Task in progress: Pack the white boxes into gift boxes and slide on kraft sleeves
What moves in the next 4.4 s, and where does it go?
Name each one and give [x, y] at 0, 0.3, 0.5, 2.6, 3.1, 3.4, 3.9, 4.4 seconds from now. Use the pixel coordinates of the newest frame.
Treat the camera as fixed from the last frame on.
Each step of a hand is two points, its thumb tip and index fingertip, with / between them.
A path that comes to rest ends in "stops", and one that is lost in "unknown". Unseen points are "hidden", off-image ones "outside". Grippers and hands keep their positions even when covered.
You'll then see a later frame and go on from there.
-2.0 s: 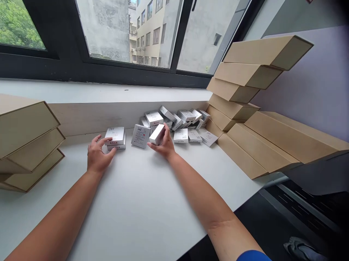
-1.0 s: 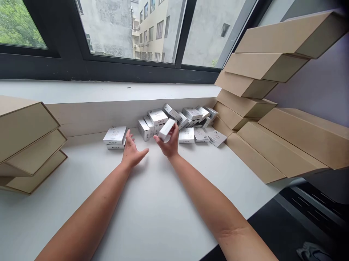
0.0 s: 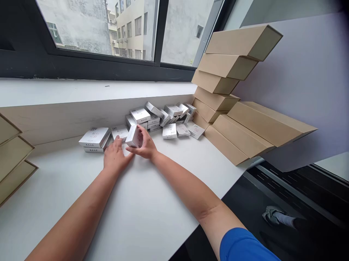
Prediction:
small white box: [134, 136] [136, 136] [135, 146] [182, 155] stops
small white box: [120, 134] [122, 157] [123, 167] [183, 165] stops
kraft gift box: [270, 123] [270, 123] [270, 123] [270, 123] [237, 155] [209, 182] [130, 257] [127, 247]
left hand: [133, 150]/[124, 139] [142, 178]/[136, 161] [148, 190]/[144, 171] [142, 183]/[136, 171] [142, 183]/[137, 173] [143, 181]/[132, 164] [108, 177]/[122, 176] [134, 171]/[139, 182]
right hand: [127, 150]/[137, 125] [135, 152]/[130, 129] [140, 163]/[129, 141] [276, 96]/[311, 86] unknown

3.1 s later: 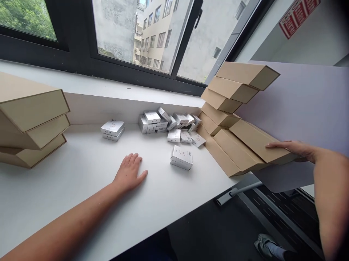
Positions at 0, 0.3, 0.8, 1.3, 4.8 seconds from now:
small white box: [182, 155] [182, 155] [182, 155] [182, 155] [142, 185]
small white box: [181, 163] [181, 163] [181, 163] [181, 163] [133, 200]
pair of small white boxes: [112, 130] [112, 130] [112, 130] [112, 130] [85, 126]
kraft gift box: [225, 163] [196, 179] [131, 215] [129, 209] [140, 197]
left hand: [145, 171]/[141, 163] [146, 168]/[139, 154] [124, 154]/[132, 159] [143, 155]/[144, 166] [87, 138]/[80, 131]

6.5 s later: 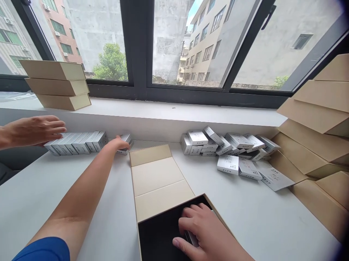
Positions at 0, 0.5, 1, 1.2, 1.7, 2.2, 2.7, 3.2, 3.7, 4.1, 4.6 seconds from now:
small white box: [192, 236] [185, 217] [199, 223] [194, 222] [190, 222] [190, 216] [193, 220] [195, 226] [195, 226] hidden hidden
pair of small white boxes: [125, 142] [130, 136] [173, 220] [170, 222] [170, 224] [162, 226] [163, 225] [163, 225] [163, 225] hidden hidden
kraft gift box: [177, 232] [174, 212] [176, 217] [176, 217] [176, 217] [176, 217] [176, 217] [181, 221] [187, 219] [200, 224] [183, 214]
left hand: [132, 144]/[124, 135] [133, 148]/[122, 124] [155, 242]/[172, 185] [148, 237]/[167, 200] [185, 236]/[177, 207] [185, 231]/[175, 218] [163, 171]/[160, 169] [161, 170]/[148, 151] [155, 154]/[157, 147] outside/[188, 197] [177, 247]/[185, 190]
right hand: [175, 241]/[189, 244] [172, 205]/[179, 215] [194, 185]/[190, 191] [183, 192]/[183, 194] [180, 200]/[184, 212] [184, 208]/[180, 209] [184, 198]/[183, 190] [183, 204]/[184, 187] [312, 205]/[274, 175] [284, 178]/[243, 171] [202, 176]/[194, 178]

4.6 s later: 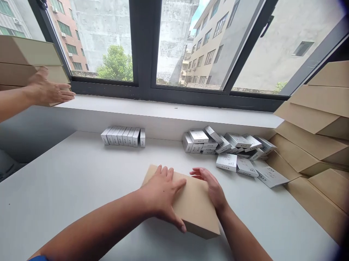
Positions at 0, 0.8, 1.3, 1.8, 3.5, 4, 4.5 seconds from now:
kraft gift box: [184, 201] [103, 165] [104, 144] stops
row of small white boxes: [123, 136] [123, 136] [123, 136] [129, 137] [173, 140] stops
left hand: [178, 228]/[186, 182] [111, 174]/[126, 148] [112, 134]/[103, 123] [119, 143]/[115, 130] [148, 141]/[138, 142] unknown
right hand: [202, 168]/[194, 172] [178, 187]/[174, 181] [176, 190]/[179, 172] [179, 189]/[181, 171] unknown

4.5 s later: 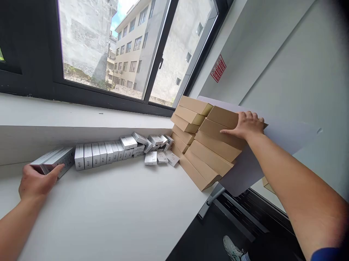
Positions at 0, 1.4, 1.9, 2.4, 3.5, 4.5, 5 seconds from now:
pair of small white boxes: [55, 162] [56, 162] [56, 162] [28, 156] [11, 202] stops
kraft gift box: [232, 120] hidden hidden hidden [112, 198] [133, 212] [135, 245]
left hand: [65, 165]/[43, 171] [66, 166]/[49, 171] [66, 166]/[47, 170] [22, 156]/[14, 160] [76, 237]/[63, 203] outside/[118, 241] outside

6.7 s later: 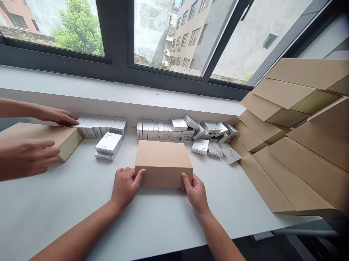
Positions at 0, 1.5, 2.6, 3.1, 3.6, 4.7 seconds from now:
pair of small white boxes: [109, 146] [159, 176] [132, 187] stops
kraft gift box: [164, 165] [163, 183] [153, 190] [153, 191] [154, 191] [138, 181]
pair of small white boxes: [83, 127] [83, 127] [97, 126] [93, 125] [71, 137] [175, 184]
left hand: [143, 170]/[133, 184] [147, 189]/[159, 170] [104, 132]/[90, 123] [98, 130]/[92, 125] [67, 139]/[75, 136] [173, 222]/[152, 154]
right hand: [182, 175]/[180, 175] [178, 165]/[176, 159] [173, 170]/[165, 166] [172, 169]/[166, 167] [172, 169]/[166, 165] [183, 178]/[160, 159]

